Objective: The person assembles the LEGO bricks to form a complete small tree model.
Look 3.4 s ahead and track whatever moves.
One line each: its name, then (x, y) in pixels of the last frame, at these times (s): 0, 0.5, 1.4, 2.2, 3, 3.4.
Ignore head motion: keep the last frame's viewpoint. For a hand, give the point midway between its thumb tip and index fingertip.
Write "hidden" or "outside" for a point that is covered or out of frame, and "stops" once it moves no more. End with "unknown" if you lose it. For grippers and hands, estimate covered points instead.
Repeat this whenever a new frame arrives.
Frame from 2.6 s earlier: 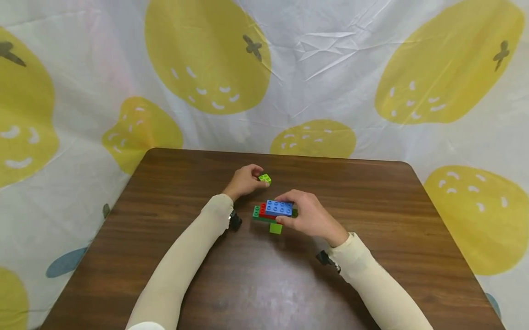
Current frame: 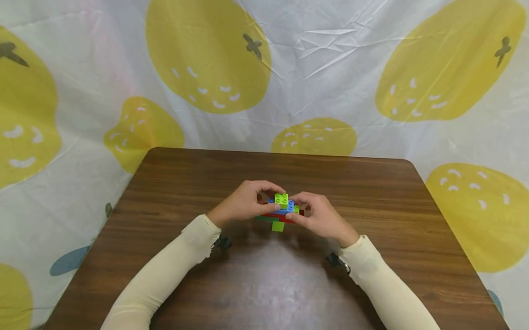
left hand: (284, 199) (286, 200) (286, 202) (286, 202) (275, 207) (272, 208)

